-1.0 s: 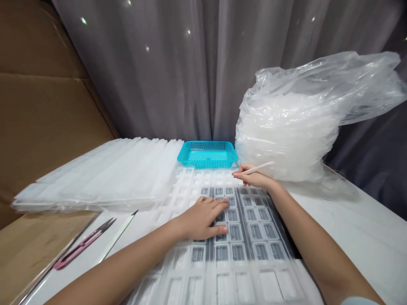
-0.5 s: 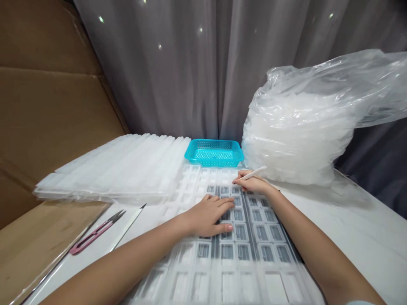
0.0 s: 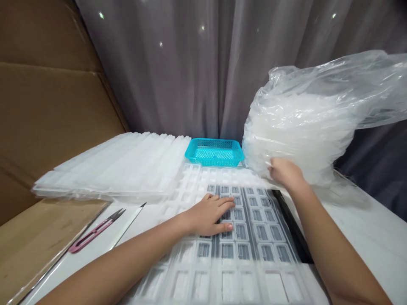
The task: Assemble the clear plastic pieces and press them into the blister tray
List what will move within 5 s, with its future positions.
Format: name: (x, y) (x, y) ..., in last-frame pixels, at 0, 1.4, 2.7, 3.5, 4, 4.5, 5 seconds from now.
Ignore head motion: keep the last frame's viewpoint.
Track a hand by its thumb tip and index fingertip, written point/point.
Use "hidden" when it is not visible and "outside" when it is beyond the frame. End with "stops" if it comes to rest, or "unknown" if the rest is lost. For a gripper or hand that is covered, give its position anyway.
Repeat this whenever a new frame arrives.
white pen-shaped craft knife: (270, 166) (245, 170) (245, 168) (241, 172) (264, 154) (241, 173) (241, 176)
left hand: (234, 229)/(237, 207) (234, 229)/(237, 207) (227, 206)/(224, 189) unknown
right hand: (266, 171)/(265, 170) (240, 162)/(240, 165) (227, 173)/(233, 175) (228, 174)/(232, 178) (262, 158)/(263, 159) (225, 183)/(233, 184) (225, 184)/(233, 184)

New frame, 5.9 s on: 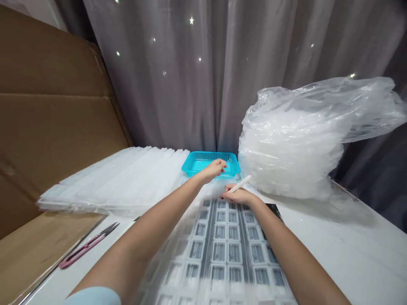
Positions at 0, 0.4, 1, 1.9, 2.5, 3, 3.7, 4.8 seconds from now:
white pen-shaped craft knife: (238, 186) (241, 196) (248, 218) (254, 238) outside outside (224, 256) (225, 286)
small clear plastic offcut: (230, 170) (276, 235) hidden hidden (284, 228) stops
left hand: (233, 167)/(232, 166) (257, 195)/(271, 196) (214, 229)/(221, 211) (215, 233)/(221, 210) (218, 230)/(223, 208) (217, 232)/(223, 210) (173, 295)/(217, 229) outside/(215, 237)

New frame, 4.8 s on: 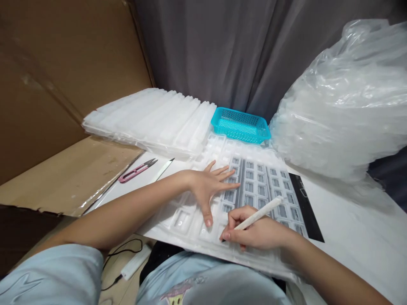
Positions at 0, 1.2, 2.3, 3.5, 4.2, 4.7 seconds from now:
white pen-shaped craft knife: (254, 218) (259, 205) (256, 180) (251, 203) (251, 158) (254, 170)
left hand: (207, 230)/(241, 184) (210, 227)/(234, 176) (207, 227)/(233, 177) (215, 213)/(229, 168) (216, 213)/(226, 164) (215, 211)/(226, 166)
right hand: (221, 239)/(233, 238) (227, 214)/(238, 217) (229, 188)/(237, 190) (239, 175)/(238, 180) (231, 167)/(240, 169) (245, 156)/(243, 159)

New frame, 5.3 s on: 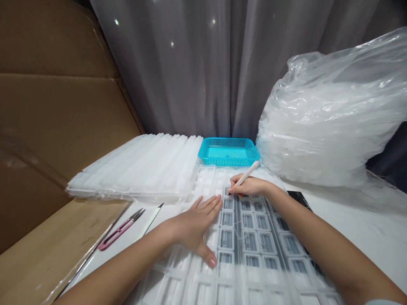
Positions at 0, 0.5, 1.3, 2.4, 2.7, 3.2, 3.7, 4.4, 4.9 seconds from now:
white pen-shaped craft knife: (245, 176) (262, 164) (241, 172) (239, 164) (251, 160) (231, 161) (236, 164) (231, 170) (230, 173)
right hand: (227, 191)/(236, 191) (254, 162)/(254, 164) (228, 183)/(234, 184) (229, 174)/(234, 174) (248, 154)/(245, 154) (218, 172)/(224, 173) (228, 156)/(229, 159) (217, 183)/(224, 183) (217, 183)/(224, 184)

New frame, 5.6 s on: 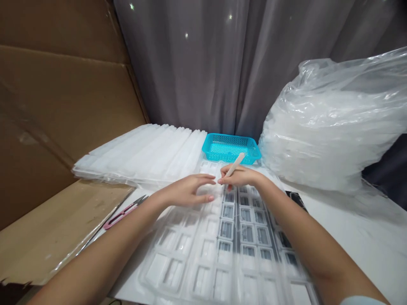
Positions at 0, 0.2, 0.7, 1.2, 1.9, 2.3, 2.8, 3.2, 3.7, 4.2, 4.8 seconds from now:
white pen-shaped craft knife: (233, 167) (233, 170) (232, 173) (236, 182) (236, 193) (243, 190) (244, 191) (246, 188) (233, 200) (245, 200) (233, 209)
left hand: (215, 202)/(218, 186) (211, 209)/(213, 180) (209, 226)/(212, 184) (209, 227)/(212, 183) unknown
right hand: (221, 184)/(228, 182) (216, 186)/(224, 184) (220, 183)/(225, 184) (221, 193)/(231, 195) (226, 180)/(227, 185) (224, 194)/(230, 197) (223, 200)/(230, 202) (227, 187)/(229, 191) (214, 214)/(224, 214) (236, 181)/(236, 186) (211, 232)/(220, 232)

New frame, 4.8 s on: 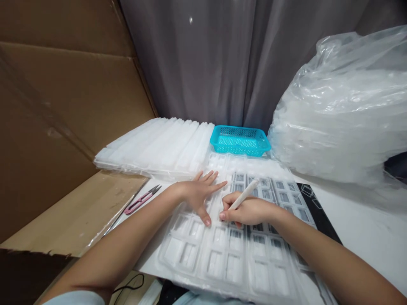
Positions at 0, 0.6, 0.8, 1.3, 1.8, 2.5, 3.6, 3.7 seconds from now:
white pen-shaped craft knife: (242, 198) (242, 203) (241, 208) (247, 214) (239, 222) (235, 237) (234, 241) (235, 249)
left hand: (208, 229)/(226, 182) (206, 233)/(226, 184) (206, 236)/(226, 185) stops
right hand: (220, 219)/(229, 219) (221, 222)/(229, 222) (221, 215)/(230, 218) (224, 235)/(234, 235) (216, 251)/(227, 246) (209, 285)/(223, 269) (208, 283)/(222, 270) (207, 269)/(217, 267)

